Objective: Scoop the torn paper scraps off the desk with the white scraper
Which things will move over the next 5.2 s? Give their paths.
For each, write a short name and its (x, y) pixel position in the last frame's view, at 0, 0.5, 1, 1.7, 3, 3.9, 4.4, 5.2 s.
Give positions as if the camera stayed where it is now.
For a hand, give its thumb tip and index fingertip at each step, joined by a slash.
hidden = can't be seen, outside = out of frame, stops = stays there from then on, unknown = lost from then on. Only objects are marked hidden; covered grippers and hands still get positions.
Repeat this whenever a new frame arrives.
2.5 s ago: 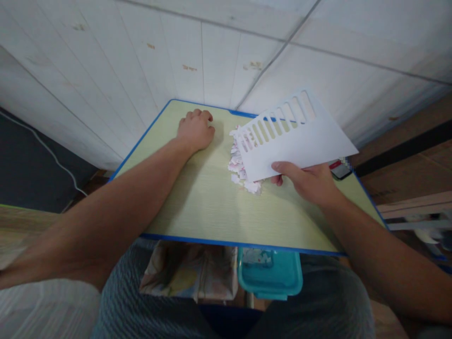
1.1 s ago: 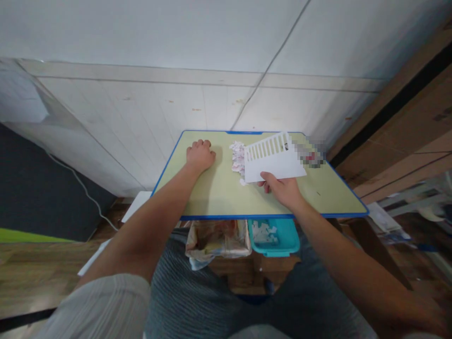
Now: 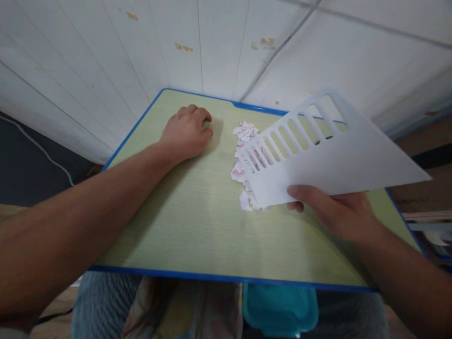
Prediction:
white slotted plastic scraper: (321, 155) (335, 146) (315, 155) (307, 169) (337, 143) (293, 185) (273, 200) (270, 209)
right hand: (285, 187)/(297, 207) (289, 181)/(299, 202) (276, 191)/(289, 213) (272, 206)/(285, 230) (299, 185)/(313, 199) (264, 230)/(279, 258) (250, 257)/(271, 284) (251, 262)/(272, 290)

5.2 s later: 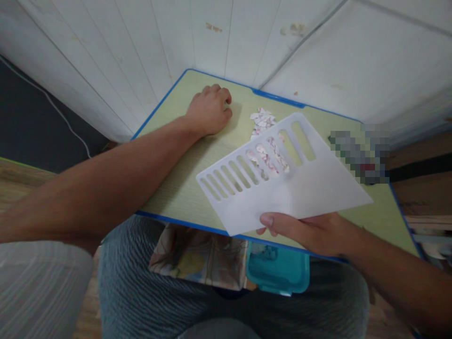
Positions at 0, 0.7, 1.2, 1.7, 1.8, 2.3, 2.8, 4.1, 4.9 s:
white slotted plastic scraper: (280, 179) (329, 136) (318, 139) (319, 139) (322, 139) (315, 147) (299, 157) (302, 163) (288, 181)
small clump of paper scraps: hidden (258, 177) (254, 184) (252, 190) (252, 190) (249, 197) (242, 203) (239, 212) (231, 235)
left hand: (230, 113)/(236, 108) (225, 113)/(231, 107) stops
right hand: (258, 219)/(274, 240) (289, 165)/(294, 188) (281, 170)/(287, 193) (279, 170)/(285, 191) (283, 167)/(287, 189) (274, 180)/(279, 201) (265, 191)/(264, 207) (264, 201)/(267, 221) (260, 219)/(254, 228)

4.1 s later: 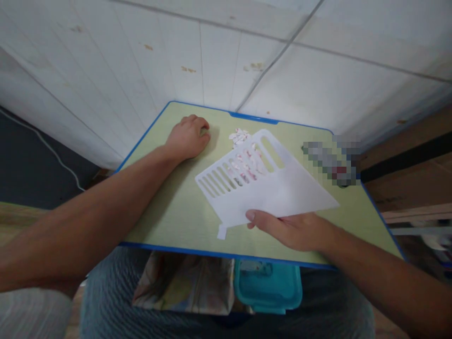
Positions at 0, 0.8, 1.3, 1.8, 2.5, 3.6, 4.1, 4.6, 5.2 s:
white slotted plastic scraper: (261, 184) (256, 200) (256, 201) (258, 195) (353, 212) (317, 244) stops
small clump of paper scraps: (222, 232) (215, 256) (214, 256) hidden hidden hidden hidden hidden hidden
left hand: (205, 135)/(208, 131) (207, 134)/(211, 130) (208, 134)/(211, 131) (207, 134)/(211, 131) (198, 224)/(198, 223) (187, 315)/(194, 320) (168, 328)/(176, 317) (169, 305)/(175, 300) (178, 284)/(181, 281)
right hand: (243, 219)/(249, 238) (240, 238)/(238, 247) (241, 237)/(240, 249) (243, 232)/(247, 248) (327, 209)/(339, 234) (221, 254)/(219, 251) (220, 260)/(224, 260) (203, 291)/(203, 284) (273, 281)/(270, 275)

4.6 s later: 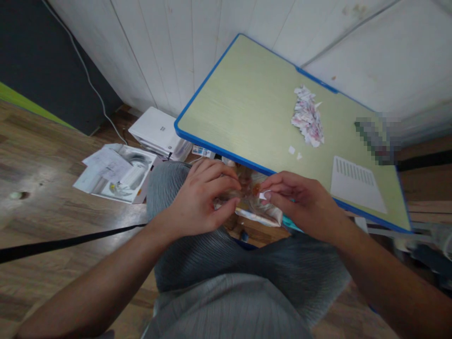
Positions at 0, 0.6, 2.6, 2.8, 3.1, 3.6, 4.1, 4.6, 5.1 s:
left hand: (236, 195)/(241, 194) (243, 184)/(245, 184) (232, 174)/(236, 174) (229, 174)/(234, 174) (228, 173)/(233, 173) (239, 175)/(242, 177) (235, 171)/(240, 172) (229, 173)/(235, 173) (241, 180)/(246, 182)
right hand: (262, 194)/(259, 191) (311, 202)/(306, 201) (231, 185)/(231, 182) unknown

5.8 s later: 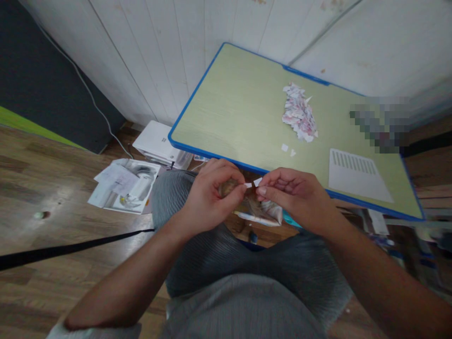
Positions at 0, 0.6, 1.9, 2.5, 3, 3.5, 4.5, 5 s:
white slotted plastic scraper: (357, 175) (357, 175) (357, 175) (357, 175) (357, 175) (357, 175) (348, 116) (337, 91)
small white paper scrap: (258, 182) (263, 185) (302, 203) hidden hidden hidden hidden hidden
left hand: (244, 184)/(243, 191) (242, 180)/(244, 189) (266, 192)/(273, 184) (255, 197)/(255, 203) (249, 197)/(253, 199) (283, 158)/(287, 150) (372, 81)/(334, 103) (345, 57)/(321, 67)
right hand: (255, 192)/(259, 192) (262, 183)/(263, 197) (306, 202)/(295, 197) (289, 217)/(288, 216) (290, 215)/(288, 213) (309, 195)/(302, 189) (356, 140)/(353, 117) (340, 103)/(329, 97)

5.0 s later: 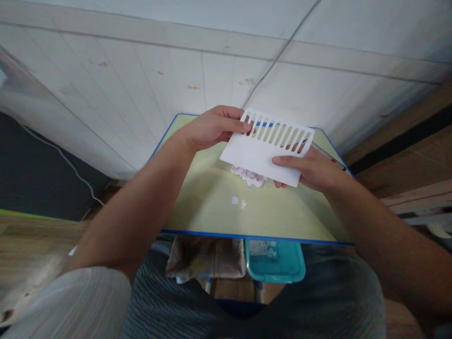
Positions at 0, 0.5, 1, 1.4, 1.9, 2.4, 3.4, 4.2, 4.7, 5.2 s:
white slotted plastic scraper: (267, 148) (262, 172) (265, 173) (267, 173) (287, 192) (289, 192) (290, 176) (301, 187) (302, 146) (308, 148)
small square paper scrap: (234, 201) (234, 201) (235, 203) (235, 204) (269, 233) (275, 238) hidden hidden hidden hidden
left hand: (261, 123)/(249, 131) (230, 129)/(226, 131) (228, 131)/(227, 131) (228, 137)/(232, 133) (228, 139)/(230, 133) (221, 139)/(227, 132) (224, 138)/(228, 133) (224, 140)/(227, 134) (273, 141)/(259, 153) (273, 150)/(260, 158)
right hand: (267, 163)/(264, 150) (268, 187)/(265, 179) (267, 181)/(270, 181) (270, 184)/(277, 186) (296, 198)/(287, 190) (301, 199)/(294, 192) (298, 189)/(292, 180) (309, 197)/(301, 188) (310, 162)/(300, 160) unknown

